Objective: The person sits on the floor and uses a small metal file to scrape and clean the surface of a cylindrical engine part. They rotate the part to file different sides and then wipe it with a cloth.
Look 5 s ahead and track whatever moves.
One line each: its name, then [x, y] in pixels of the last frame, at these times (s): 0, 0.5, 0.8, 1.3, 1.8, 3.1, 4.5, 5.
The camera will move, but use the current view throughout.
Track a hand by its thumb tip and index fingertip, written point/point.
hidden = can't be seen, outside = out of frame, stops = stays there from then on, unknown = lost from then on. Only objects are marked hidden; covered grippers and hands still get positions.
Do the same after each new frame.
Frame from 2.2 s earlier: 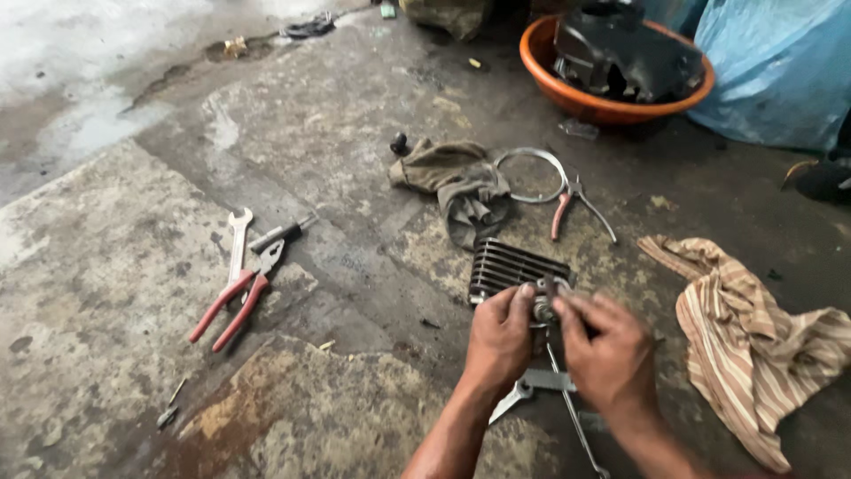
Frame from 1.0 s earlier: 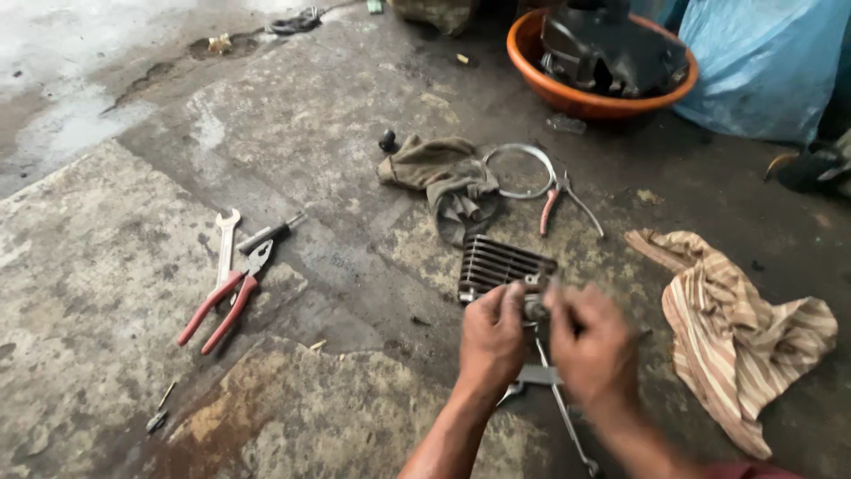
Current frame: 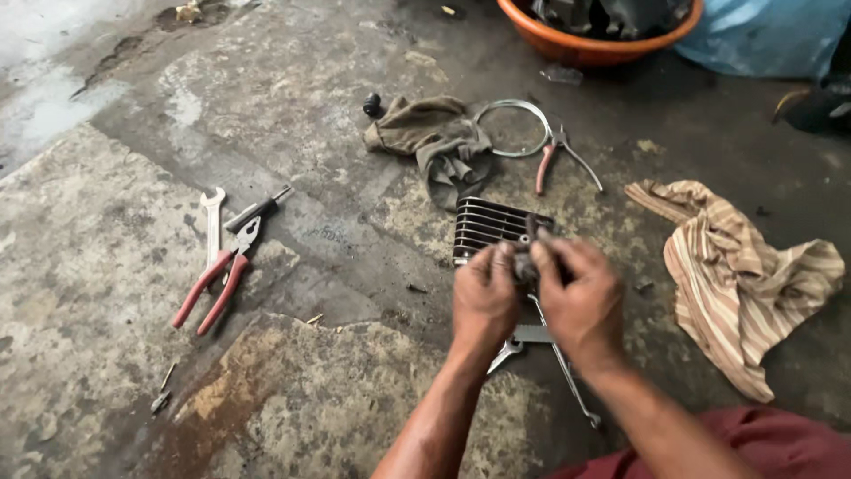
small cylindrical flanged engine part: [524, 265] [523, 268] [511, 263] [517, 274] [513, 260] [502, 253] [471, 233] [498, 242]
rusty brown flat file: [536, 236] [541, 239] [546, 278] [540, 274] [534, 257] [556, 297] [581, 314] [577, 322]
grey flat metal scraper blade: [596, 384] [596, 384] [596, 384] [596, 384] [596, 384] [596, 384] [596, 384] [589, 310]
left hand: [504, 250]/[519, 258] [504, 251]/[521, 258] [495, 248]/[516, 254] [502, 253]/[513, 265] [495, 253]/[507, 236] [490, 255]/[496, 235] [463, 244]/[456, 215] [492, 256]/[497, 217]
right hand: [537, 259]/[542, 246] [542, 257]/[548, 256] [532, 265]/[538, 248] [539, 270]/[545, 255] [546, 264]/[545, 243] [513, 287]/[523, 253] [570, 328]/[566, 313] [593, 382]/[602, 356]

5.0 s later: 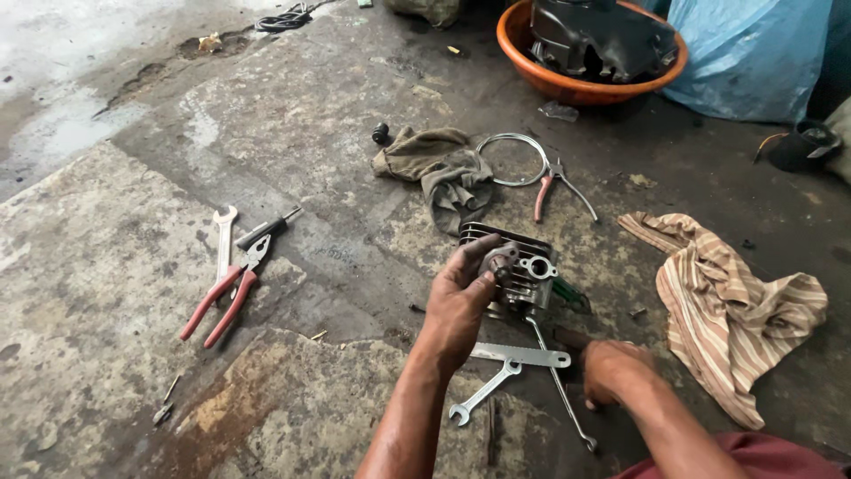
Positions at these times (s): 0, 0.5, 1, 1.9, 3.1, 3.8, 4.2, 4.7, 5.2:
small cylindrical flanged engine part: [500, 262] [531, 274] [530, 284] [519, 274] [518, 268] [511, 269] [505, 266] [514, 267] [503, 267]
grey flat metal scraper blade: [589, 325] [576, 263] [553, 272] [547, 275] [549, 270] [555, 269] [532, 280] [546, 279] [542, 281]
left hand: [494, 275]/[498, 238] [521, 276]/[530, 254] [524, 280]/[536, 259] [507, 269]/[524, 254] [508, 269]/[513, 254] [508, 269]/[507, 256] [499, 262]/[503, 252] [501, 271]/[502, 254] [483, 264]/[500, 254]
right hand: [593, 402]/[602, 376] [592, 273]/[603, 267] [563, 288]/[566, 274] [554, 296]/[557, 271] [553, 291]/[556, 267] [562, 290]/[565, 260] [542, 306]/[536, 284] [546, 293]/[547, 271] [545, 298]/[547, 274]

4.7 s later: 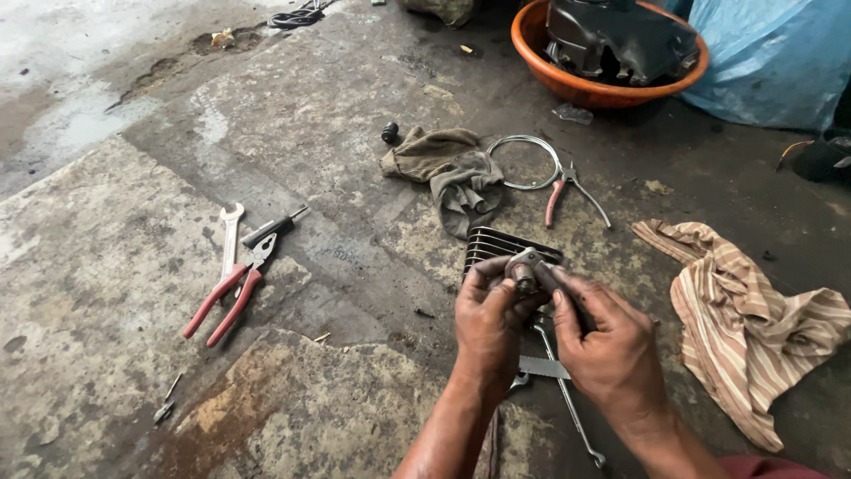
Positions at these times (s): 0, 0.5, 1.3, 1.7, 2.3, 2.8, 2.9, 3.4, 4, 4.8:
small cylindrical flanged engine part: [523, 273] [511, 273] [543, 299] [506, 271] [513, 278] [516, 285] [519, 291] [521, 286] [505, 282] [514, 278]
left hand: [509, 277]/[510, 260] [490, 269]/[508, 260] [534, 280]/[551, 280] [486, 266]/[502, 255] [494, 263]/[516, 260] [496, 275]/[513, 269] [499, 275]/[516, 272] [498, 276]/[515, 269] [486, 273]/[505, 268] [491, 272]/[507, 265]

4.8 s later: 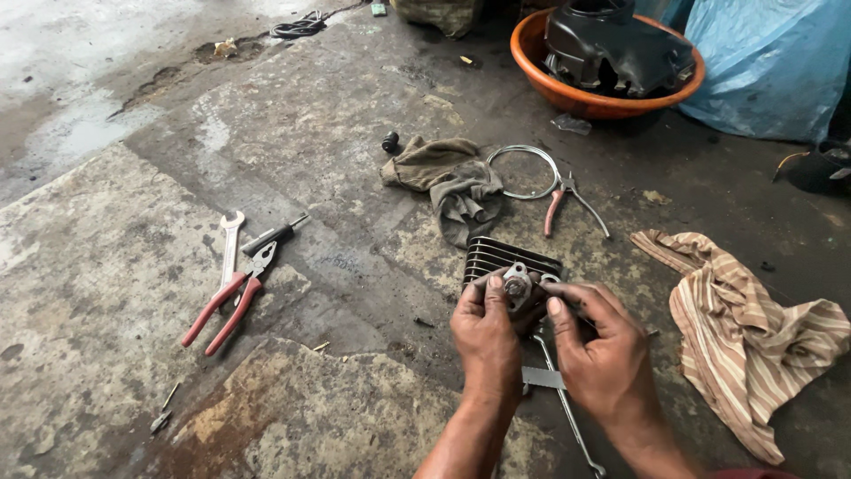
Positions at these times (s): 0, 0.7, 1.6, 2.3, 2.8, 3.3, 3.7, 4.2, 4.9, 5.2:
grey flat metal scraper blade: [556, 298] [568, 316] [566, 311] [600, 317] [560, 284] [558, 287] [552, 293] [551, 283] stops
left hand: [493, 279]/[509, 273] [502, 282]/[516, 274] [505, 281]/[520, 277] [492, 273]/[509, 268] [512, 276]/[526, 271] [514, 277]/[526, 272] [505, 274]/[517, 274] [505, 272]/[515, 270] stops
right hand: [552, 306]/[552, 288] [546, 312]/[551, 297] [548, 306]/[547, 294] [570, 322]/[574, 302] [574, 297]/[570, 279] [567, 292]/[564, 279] [558, 302]/[561, 291] [560, 296]/[563, 288] stops

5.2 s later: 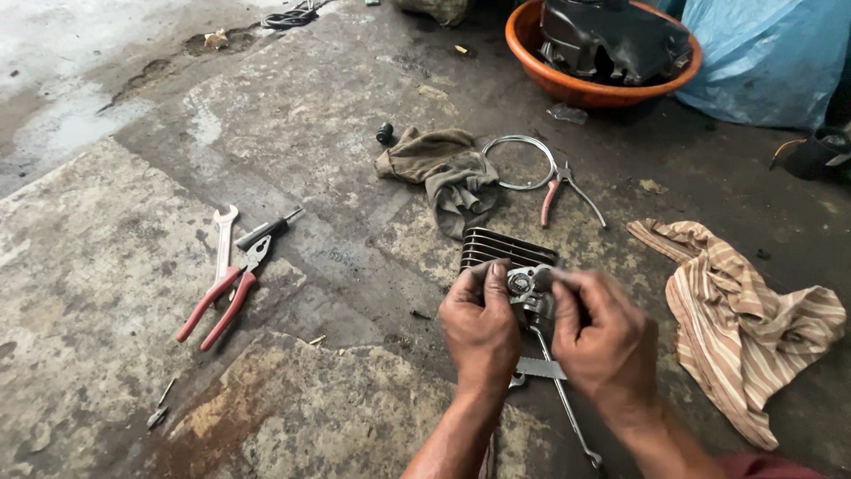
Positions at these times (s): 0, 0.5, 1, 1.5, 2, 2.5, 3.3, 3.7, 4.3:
small cylindrical flanged engine part: [521, 281] [520, 277] [519, 280] [529, 280] [547, 292] [537, 294] [518, 284] [522, 299] [533, 294]
grey flat metal scraper blade: [547, 279] [548, 272] [542, 277] [572, 288] [576, 291] [581, 295] [561, 302] [560, 300] [593, 297]
left hand: [497, 265]/[506, 262] [499, 266]/[507, 265] [497, 265]/[505, 264] [508, 266]/[513, 264] [532, 278]/[536, 276] [521, 270]/[525, 265] [499, 272]/[504, 262] [510, 280]/[526, 270] [518, 269]/[536, 257]
right hand: [557, 290]/[560, 281] [556, 279]/[561, 275] [558, 292]/[559, 285] [552, 293]/[553, 292] [569, 296]/[561, 293] [553, 296]/[546, 287] [550, 303]/[552, 288] [547, 302]/[554, 292] [585, 312]/[580, 282]

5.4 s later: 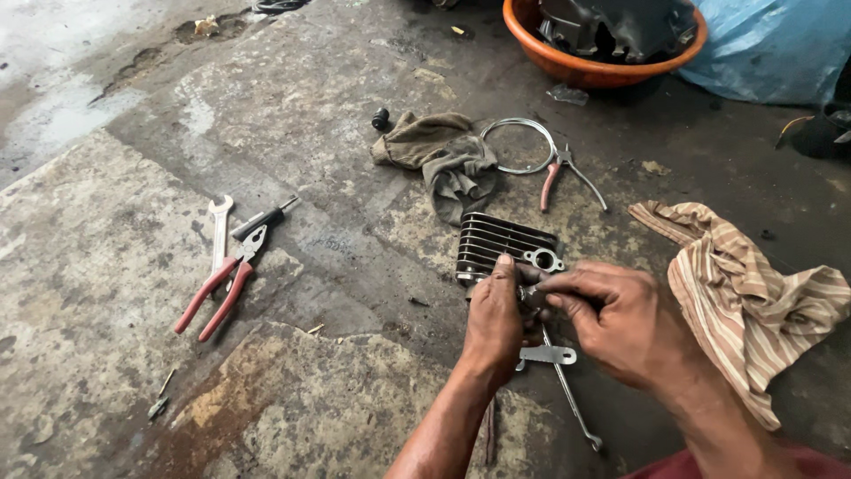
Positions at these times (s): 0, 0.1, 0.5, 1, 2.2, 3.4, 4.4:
small cylindrical flanged engine part: [529, 294] [527, 294] [522, 287] [510, 287] [511, 286] [499, 278] [499, 269]
grey flat metal scraper blade: [552, 294] [547, 300] [551, 280] [536, 289] [530, 286] [529, 299] [520, 286]
left hand: [500, 258]/[537, 281] [499, 253]/[542, 280] [489, 248]/[535, 265] [473, 263]/[515, 262] [479, 266]/[516, 263] [471, 269]/[497, 261] [470, 258]/[500, 245]
right hand: [556, 303]/[543, 290] [542, 312]/[539, 305] [558, 288]/[556, 276] [533, 295]/[533, 282] [534, 298]/[541, 291] [524, 309]/[530, 294] [522, 293]/[523, 284]

